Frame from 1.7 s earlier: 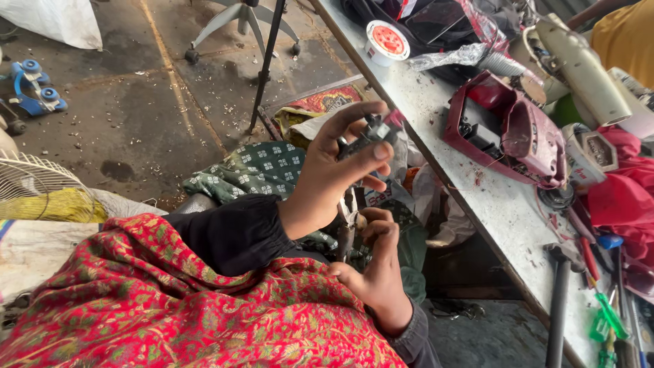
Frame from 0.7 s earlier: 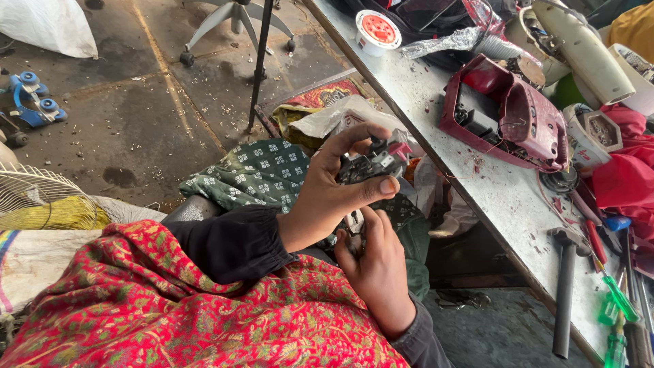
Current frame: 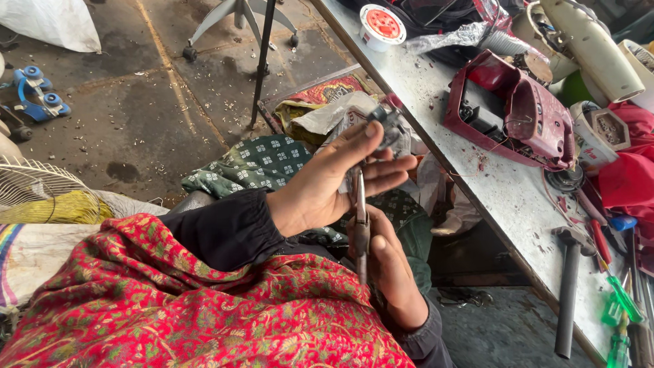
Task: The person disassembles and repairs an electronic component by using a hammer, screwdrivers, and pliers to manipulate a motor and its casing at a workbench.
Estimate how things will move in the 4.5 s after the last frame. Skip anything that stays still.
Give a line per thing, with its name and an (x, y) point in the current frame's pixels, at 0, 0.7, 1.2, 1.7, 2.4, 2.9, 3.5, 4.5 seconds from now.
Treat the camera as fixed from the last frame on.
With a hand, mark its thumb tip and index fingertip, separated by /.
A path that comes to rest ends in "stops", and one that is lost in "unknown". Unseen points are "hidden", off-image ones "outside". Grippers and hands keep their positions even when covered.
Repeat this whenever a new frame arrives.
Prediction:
small black motor and gear assembly with red button: (382, 129) (377, 124) (374, 144) (400, 158) (372, 110) (385, 140) (380, 142) (378, 146)
long-nose pliers with brown handles: (362, 217) (344, 217) (349, 222) (357, 229) (349, 211) (344, 224) (344, 224) (352, 222)
left hand: (372, 133)/(386, 146) (372, 137)/(379, 132) (366, 154)/(377, 127) (384, 174)/(402, 148) (359, 124)/(369, 121) (385, 158)/(400, 116) (371, 155)/(384, 122) (383, 160)/(387, 134)
right hand: (378, 241)/(357, 210) (344, 245)/(349, 197) (336, 241)/(352, 199) (341, 256)/(335, 228) (360, 256)/(352, 198) (351, 248)/(355, 192) (319, 250)/(352, 190) (324, 244)/(366, 185)

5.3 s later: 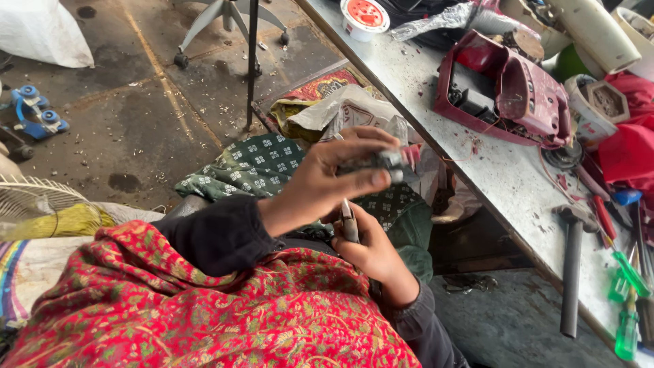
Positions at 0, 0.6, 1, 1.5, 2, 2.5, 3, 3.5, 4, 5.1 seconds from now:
small black motor and gear assembly with red button: (384, 164) (342, 114) (346, 119) (380, 141) (390, 179) (404, 181) (394, 150) (402, 157) (398, 184) (395, 157)
long-nose pliers with brown handles: (348, 221) (331, 207) (335, 215) (341, 230) (353, 241) (366, 247) (351, 239) (347, 238) (347, 246) (349, 236)
left hand: (385, 193)/(397, 162) (323, 102)/(334, 104) (331, 109)/(344, 111) (365, 147)/(375, 141) (371, 184)/(389, 167) (382, 191)/(405, 174) (374, 147)/(389, 150) (385, 161)/(404, 153) (381, 185)/(400, 179) (376, 146)/(392, 151)
right hand: (336, 245)/(327, 211) (340, 244)/(335, 199) (344, 250)/(349, 194) (310, 263)/(357, 201) (336, 254)/(359, 220) (335, 273)/(348, 230) (343, 270)/(358, 223) (343, 270)/(359, 221) (322, 270)/(349, 244) (347, 278)/(350, 232)

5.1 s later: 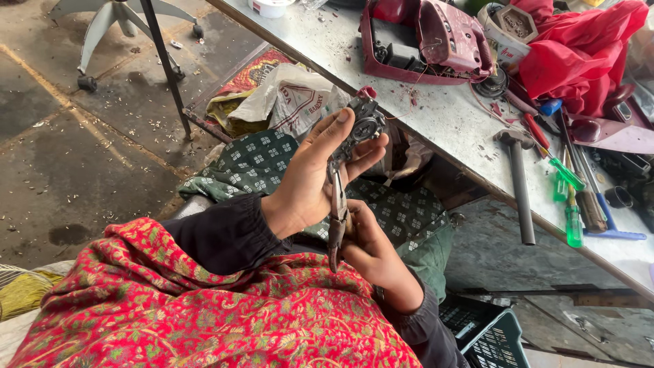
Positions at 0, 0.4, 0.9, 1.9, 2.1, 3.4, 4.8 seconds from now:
small black motor and gear assembly with red button: (362, 123) (320, 98) (332, 116) (324, 106) (321, 99) (326, 102) (290, 96)
long-nose pliers with brown handles: (338, 213) (369, 199) (457, 131) (457, 141) stops
green-handled screwdriver with yellow collar: (565, 172) (565, 172) (565, 172) (565, 172) (578, 180) (584, 189) (508, 170)
left hand: (341, 116)/(357, 118) (302, 80)/(334, 83) (314, 89)/(348, 105) (314, 75)/(343, 80) (306, 69)/(339, 77) (307, 65)/(336, 83) (261, 69)/(299, 64)
right hand: (342, 249)/(334, 206) (363, 215)/(366, 187) (462, 134)/(476, 127) (540, 185)/(551, 172) (563, 179)/(568, 175) (549, 202)/(564, 191) (528, 198)/(541, 177)

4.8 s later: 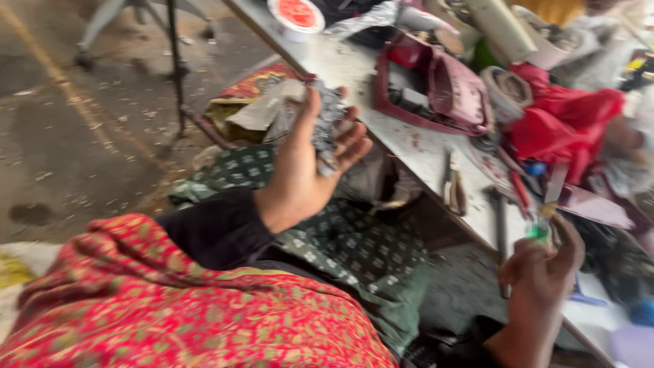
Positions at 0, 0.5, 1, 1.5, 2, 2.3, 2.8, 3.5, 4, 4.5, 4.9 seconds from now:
small black motor and gear assembly with red button: (326, 123) (317, 117) (326, 116) (352, 119) (374, 146) (388, 166) (337, 109) (333, 125) (346, 133) (368, 139) (379, 140)
green-handled screwdriver with yellow collar: (541, 227) (340, 242) (341, 245) (353, 248) (362, 247) (347, 255) (362, 258) (347, 244) (360, 246) (368, 245) (367, 248)
left hand: (306, 95)/(338, 95) (288, 92)/(333, 88) (304, 114)/(342, 87) (344, 137)/(366, 96) (375, 162)/(391, 124) (386, 188)/(410, 163) (321, 111)/(351, 84) (324, 146)/(343, 106) (341, 155)/(357, 108) (364, 160)/(378, 122) (378, 166)/(390, 127)
right hand: (525, 248)/(538, 230) (349, 255)/(354, 220) (345, 253)/(355, 216) (355, 254)/(362, 218) (362, 254)/(365, 217) (362, 267)/(353, 227) (359, 266)/(364, 230) (344, 252)/(354, 214) (358, 251)/(357, 210) (365, 258)/(358, 216) (371, 260)/(359, 219)

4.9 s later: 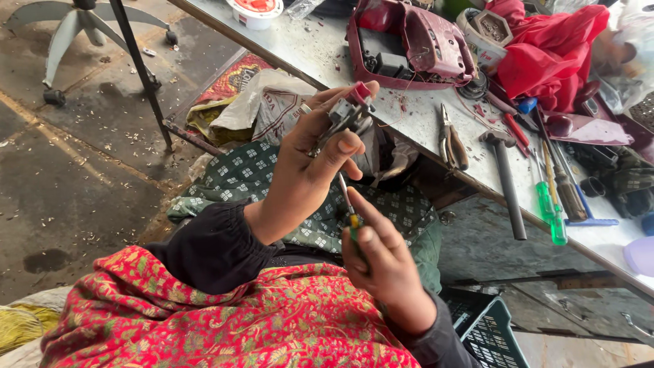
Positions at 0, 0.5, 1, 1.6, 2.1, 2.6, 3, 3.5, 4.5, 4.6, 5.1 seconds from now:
small black motor and gear assembly with red button: (349, 113) (368, 119) (385, 147) (344, 95) (319, 100) (328, 136) (359, 135) (363, 159) (370, 158) (368, 149) (370, 186)
green-handled screwdriver with yellow collar: (356, 228) (363, 228) (364, 233) (360, 232) (355, 226) (366, 212) (374, 219) (381, 217) (392, 213) (394, 215) (402, 226)
left hand: (353, 141)/(360, 96) (371, 145)/(379, 102) (387, 169)/(403, 137) (336, 107)/(362, 89) (319, 118)/(325, 74) (339, 155)/(334, 101) (367, 156)/(373, 104) (384, 181)/(387, 131) (383, 184)/(396, 153) (382, 172)/(386, 132) (383, 206)/(392, 176)
right hand: (368, 236)/(349, 197) (365, 235)/(354, 197) (374, 230)/(354, 197) (356, 241)/(348, 205) (352, 238)/(349, 199) (348, 236)/(350, 196) (352, 232)/(347, 193) (345, 235)/(344, 196) (355, 227)/(339, 201) (350, 233)/(345, 192) (367, 225)/(347, 213)

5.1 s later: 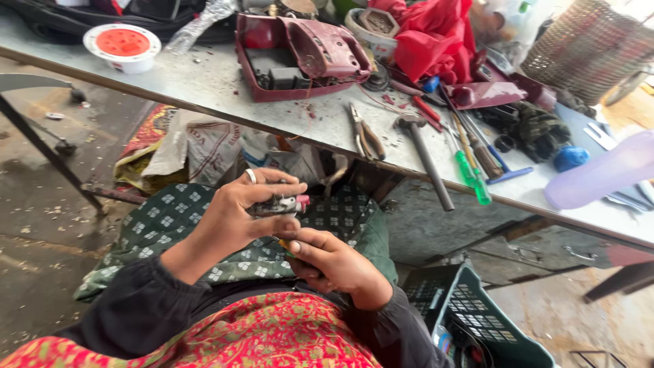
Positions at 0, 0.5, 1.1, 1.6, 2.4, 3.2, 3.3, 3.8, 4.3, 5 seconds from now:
small black motor and gear assembly with red button: (278, 205) (291, 229) (237, 153) (253, 174) (252, 188) (69, 227) (51, 237) (53, 281) (4, 299) outside
green-handled screwdriver with yellow collar: (287, 246) (349, 176) (385, 136) (361, 153) (361, 153) hidden hidden hidden hidden hidden
left hand: (294, 223)/(299, 189) (283, 250)/(302, 231) (234, 159)/(224, 132) (267, 182)/(238, 157) (266, 207)/(271, 179) (96, 245)/(64, 190) (80, 252)/(39, 198) (106, 264)/(13, 262) (2, 312)/outside outside
right hand: (294, 243)/(273, 235) (292, 245)/(288, 253) (391, 140)/(395, 123) (262, 221)/(282, 206) (271, 218)/(271, 210) (126, 213)/(110, 190) (103, 216)/(88, 200) (61, 231)/(57, 232) (22, 239)/(16, 247) (22, 260)/(4, 255)

